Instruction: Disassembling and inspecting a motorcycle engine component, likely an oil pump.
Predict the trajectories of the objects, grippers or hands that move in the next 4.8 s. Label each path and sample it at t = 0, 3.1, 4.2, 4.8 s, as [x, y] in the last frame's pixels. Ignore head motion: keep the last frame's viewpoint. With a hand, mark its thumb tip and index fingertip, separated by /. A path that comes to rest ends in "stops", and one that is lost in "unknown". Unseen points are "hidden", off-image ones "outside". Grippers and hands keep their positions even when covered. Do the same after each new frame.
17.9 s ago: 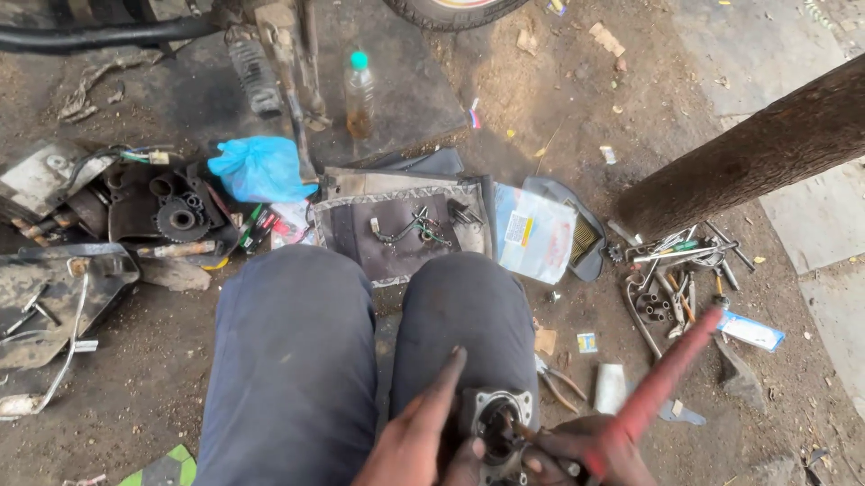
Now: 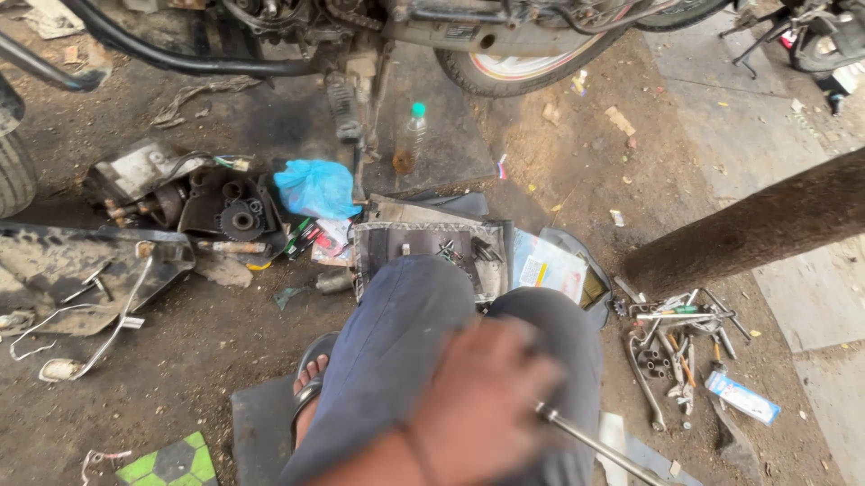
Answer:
red T-handle socket wrench: hidden hidden [550, 447] outside
left hand: [553, 434]/[552, 383] [426, 378]/[422, 368] [437, 343]/[451, 339] [436, 364]/[466, 360]

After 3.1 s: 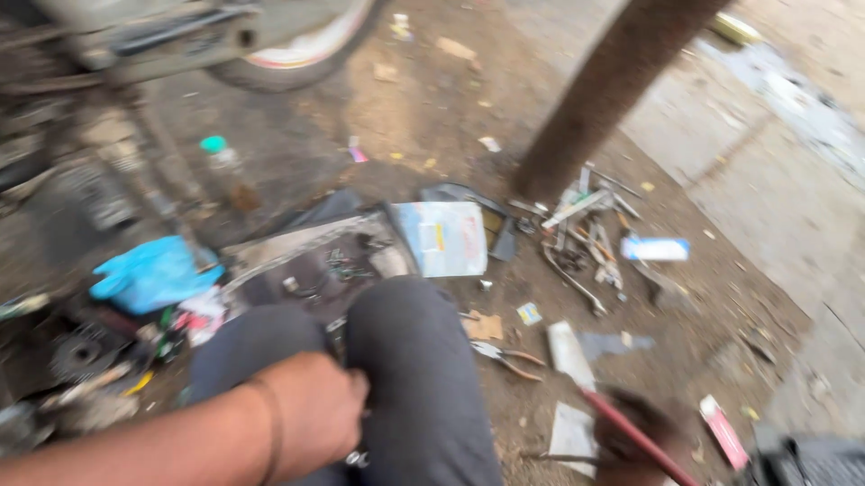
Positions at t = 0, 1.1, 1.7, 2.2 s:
red T-handle socket wrench: hidden [521, 398] [636, 388] hidden
left hand: [320, 440]/[316, 428] [307, 404]/[323, 390] [319, 424]/[350, 402] [387, 418]/[368, 392]

